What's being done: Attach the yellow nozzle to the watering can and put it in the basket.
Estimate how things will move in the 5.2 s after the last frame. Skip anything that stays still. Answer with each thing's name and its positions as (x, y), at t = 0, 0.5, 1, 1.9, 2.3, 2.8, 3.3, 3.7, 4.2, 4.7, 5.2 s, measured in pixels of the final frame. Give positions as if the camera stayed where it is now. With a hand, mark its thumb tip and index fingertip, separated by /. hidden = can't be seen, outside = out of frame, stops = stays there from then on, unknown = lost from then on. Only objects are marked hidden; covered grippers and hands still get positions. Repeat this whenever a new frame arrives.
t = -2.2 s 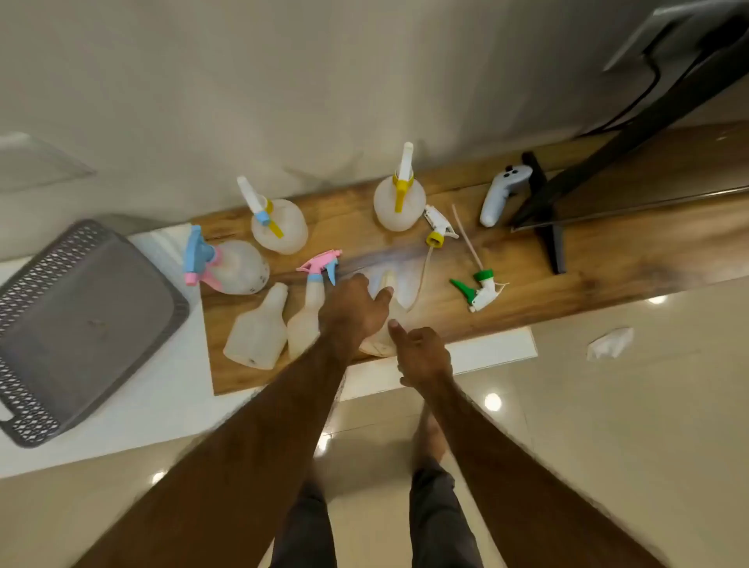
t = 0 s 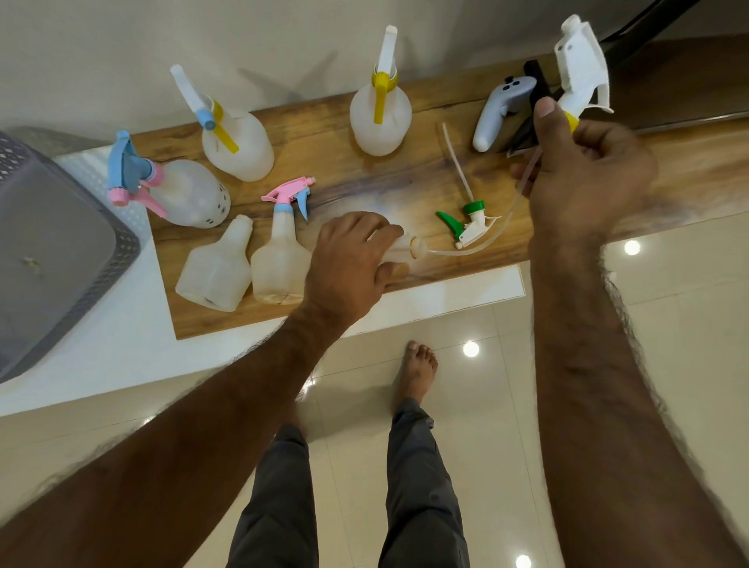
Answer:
translucent round spray bottle body: (377, 252) (368, 243) (386, 252) (402, 241) (398, 242) (406, 236) (386, 238) (377, 240) (375, 256) (331, 304) (328, 312)
white spray nozzle with yellow collar: hidden hidden (552, 85) (472, 148) (444, 172) (450, 166) (457, 201) (459, 223) (448, 245) (419, 282) (432, 276)
left hand: (392, 266)/(390, 232) (387, 254)/(379, 222) (400, 267)/(396, 233) (422, 244)/(403, 215) (417, 238)/(398, 209) (423, 235)/(407, 201) (404, 247)/(400, 210) (401, 248)/(403, 212) (401, 255)/(405, 219) (313, 315)/(308, 317) (298, 342)/(302, 333)

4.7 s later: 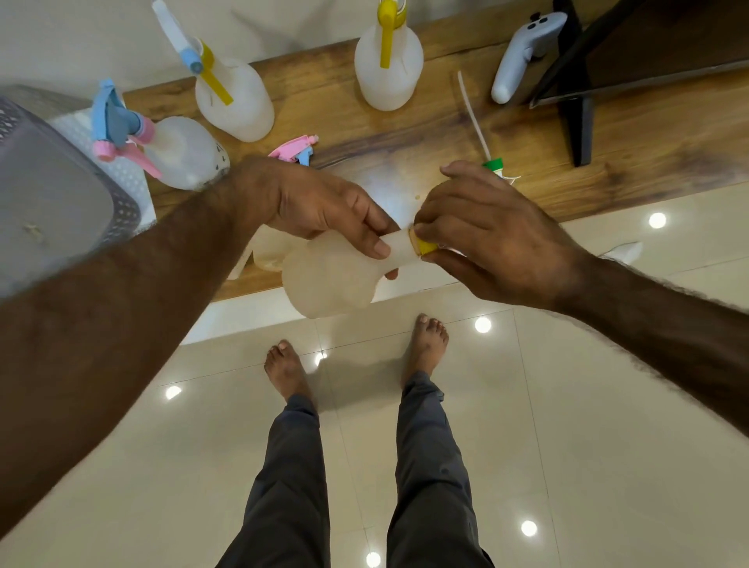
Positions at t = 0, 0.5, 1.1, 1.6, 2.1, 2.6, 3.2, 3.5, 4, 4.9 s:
translucent round spray bottle body: (337, 272) (334, 281) (358, 261) (367, 236) (364, 249) (348, 275) (363, 250) (370, 243) (371, 227) (226, 238)
white spray nozzle with yellow collar: (428, 240) (443, 234) (455, 237) (462, 218) (464, 214) (449, 229) (463, 208) (461, 224) (448, 209) (99, 204)
left hand: (318, 283)/(313, 285) (304, 311)/(308, 303) (426, 247)/(421, 222) (428, 229)/(422, 199) (427, 232)/(422, 203) (411, 257)/(421, 252) (429, 226)/(426, 202) (430, 240)/(426, 214) (420, 223)/(414, 194) (167, 237)/(152, 201)
right hand: (426, 243)/(426, 228) (424, 237)/(423, 238) (425, 210)/(443, 245) (434, 233)/(439, 208) (443, 243)/(443, 210) (434, 252)/(421, 228) (438, 238)/(437, 208) (437, 241)/(436, 230) (418, 234)/(432, 226) (122, 226)/(157, 211)

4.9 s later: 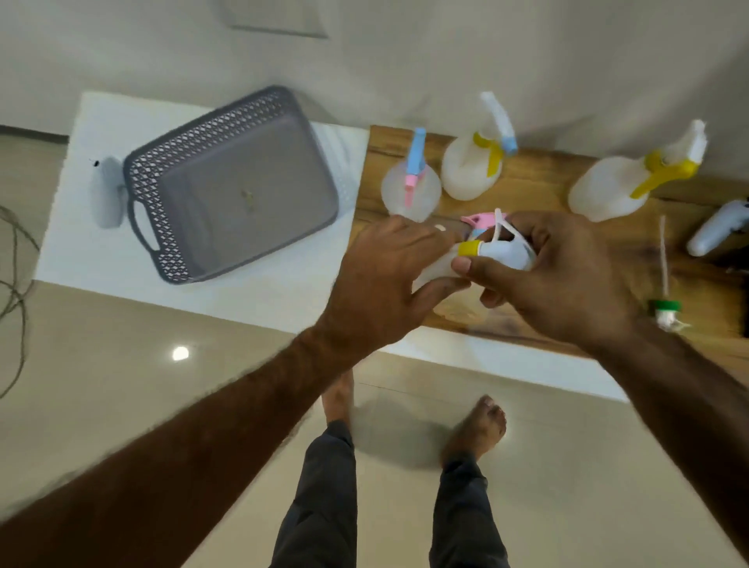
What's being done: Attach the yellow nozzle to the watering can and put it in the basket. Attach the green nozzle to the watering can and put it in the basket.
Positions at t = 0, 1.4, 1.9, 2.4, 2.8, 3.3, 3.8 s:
translucent round spray bottle body: (431, 274) (289, 141) (275, 140) stops
white spray nozzle with yellow collar: (501, 249) (252, 88) (241, 87) (241, 87) hidden hidden hidden
translucent angular spray bottle body: (412, 258) (412, 258) (412, 258) (420, 269) (433, 269) (573, 277) (569, 267)
green and white spray nozzle: (666, 315) (666, 315) (666, 315) (666, 315) (666, 315) (653, 317) (673, 390)
left hand: (460, 274)/(447, 238) (268, 126)/(255, 100) (354, 223)/(350, 216) (442, 276)/(407, 241) (463, 302)/(419, 242) (557, 313)/(575, 243) (538, 299)/(577, 236)
right hand: (458, 258)/(471, 253) (265, 145)/(285, 107) (361, 238)/(375, 230) (523, 268)/(533, 267) (665, 314)/(698, 317) (667, 311)/(677, 305) (676, 380)/(682, 365)

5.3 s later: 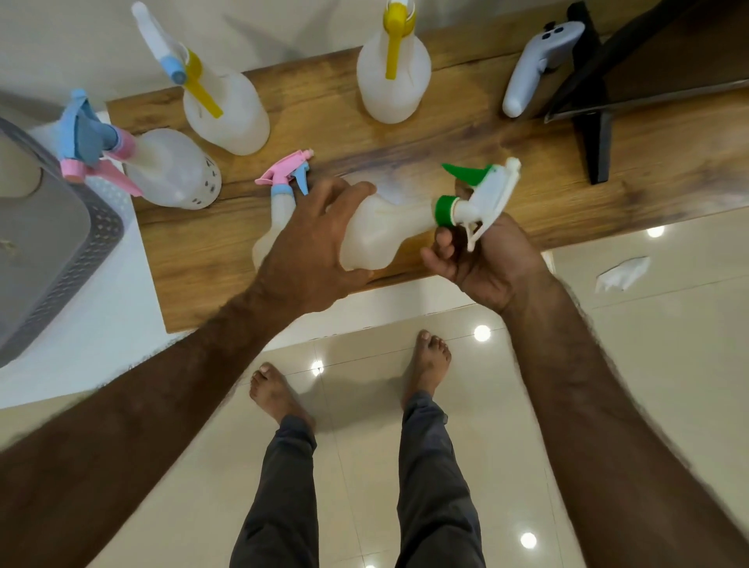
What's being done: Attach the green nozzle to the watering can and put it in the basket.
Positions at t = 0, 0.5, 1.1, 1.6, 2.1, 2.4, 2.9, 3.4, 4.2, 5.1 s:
translucent angular spray bottle body: (380, 230) (373, 223) (389, 213) (393, 214) (402, 211) (405, 210) (393, 214) (382, 211) (386, 214) (365, 225)
green and white spray nozzle: (482, 197) (451, 173) (491, 151) (495, 154) (496, 135) (494, 132) (461, 111) (449, 107) (444, 119) (409, 102)
left hand: (376, 273)/(366, 191) (368, 264)/(356, 187) (395, 255)/(369, 176) (400, 257)/(377, 176) (416, 255)/(377, 176) (418, 250)/(376, 175) (420, 245)/(360, 187) (414, 237)/(349, 188) (414, 245)/(355, 188) (412, 249)/(331, 202)
right hand: (455, 192)/(438, 210) (444, 200)/(433, 215) (453, 182)/(455, 187) (454, 167)/(464, 180) (459, 177)/(460, 175) (447, 164)/(452, 150) (430, 159)/(439, 139) (415, 154)/(433, 142) (427, 172)/(460, 153) (379, 133)/(391, 147)

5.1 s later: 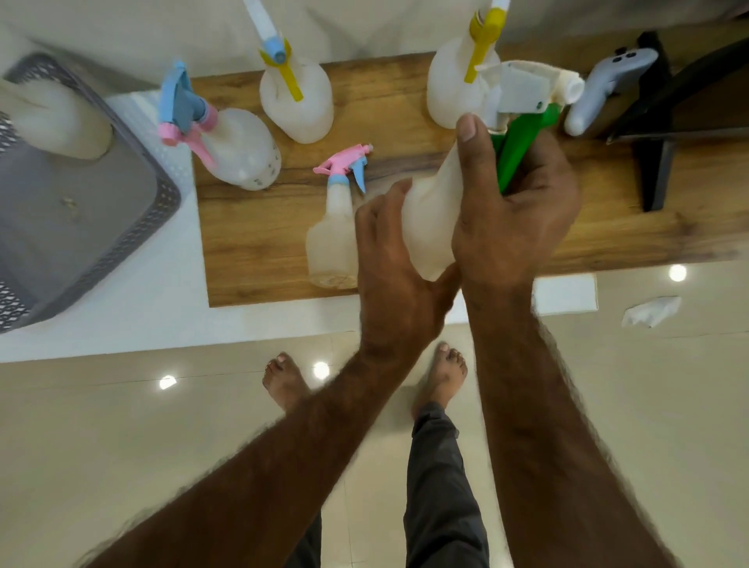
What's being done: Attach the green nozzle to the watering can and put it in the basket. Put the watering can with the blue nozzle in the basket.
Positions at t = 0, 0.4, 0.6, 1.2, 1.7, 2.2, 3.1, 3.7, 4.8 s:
translucent angular spray bottle body: (433, 220) (202, 231) (62, 223) (96, 181) (99, 172) stops
green and white spray nozzle: (524, 100) (123, 167) outside (20, 148) outside stops
spray bottle with blue head and pink trigger: (228, 143) (228, 143) (228, 143) (228, 143) (228, 143) (232, 149) outside outside outside
left hand: (478, 249)/(402, 195) (207, 236)/(171, 197) (67, 224)/(15, 192) (112, 204)/(71, 167) (182, 209)/(156, 176) (240, 170)/(217, 133) outside outside (192, 230)/(193, 221)
right hand: (473, 130)/(479, 145) (131, 206)/(164, 150) (22, 241)/(31, 168) (95, 189)/(97, 143) (244, 207)/(277, 172) (222, 178)/(262, 134) outside outside (188, 270)/(201, 250)

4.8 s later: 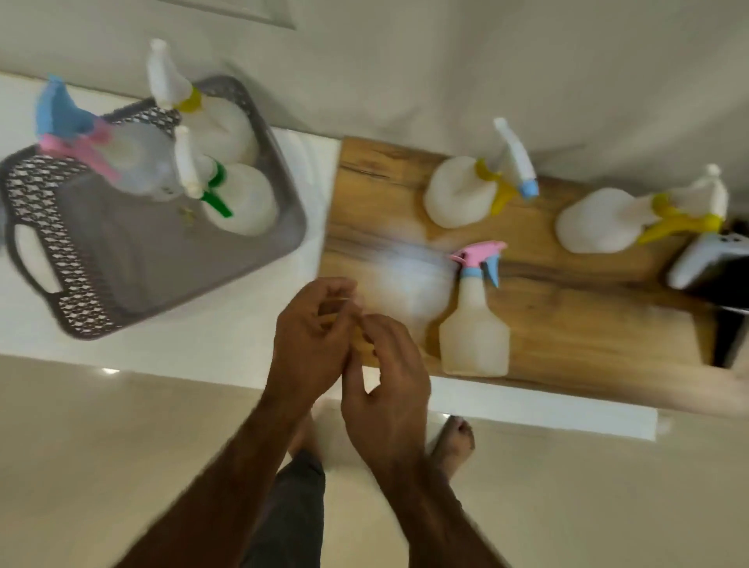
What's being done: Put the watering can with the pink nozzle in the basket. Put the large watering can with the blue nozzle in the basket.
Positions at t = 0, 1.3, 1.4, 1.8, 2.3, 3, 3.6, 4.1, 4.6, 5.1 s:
spray bottle with pink head and blue trigger: (474, 322) (462, 364) (410, 346) (158, 278) (161, 224) (175, 224) (182, 225) stops
large spray bottle with blue-tipped white head and yellow trigger: (470, 186) (470, 186) (470, 186) (470, 186) (470, 186) (470, 186) (470, 186) (471, 185) (353, 286) (40, 272)
left hand: (355, 299)/(354, 288) (423, 409)/(436, 336) (388, 399)/(388, 313) (159, 349)/(104, 252) (169, 247)/(156, 212) (187, 253)/(169, 226) (414, 293)/(394, 259) (482, 230)/(456, 171) (378, 328)/(332, 259) (45, 298)/outside
right hand: (352, 344)/(362, 323) (449, 429)/(459, 348) (392, 419)/(418, 327) (124, 351)/(178, 286) (167, 268)/(173, 206) (197, 284)/(210, 247) (429, 279)/(440, 261) (472, 224)/(496, 177) (358, 316)/(388, 260) (13, 306)/(69, 232)

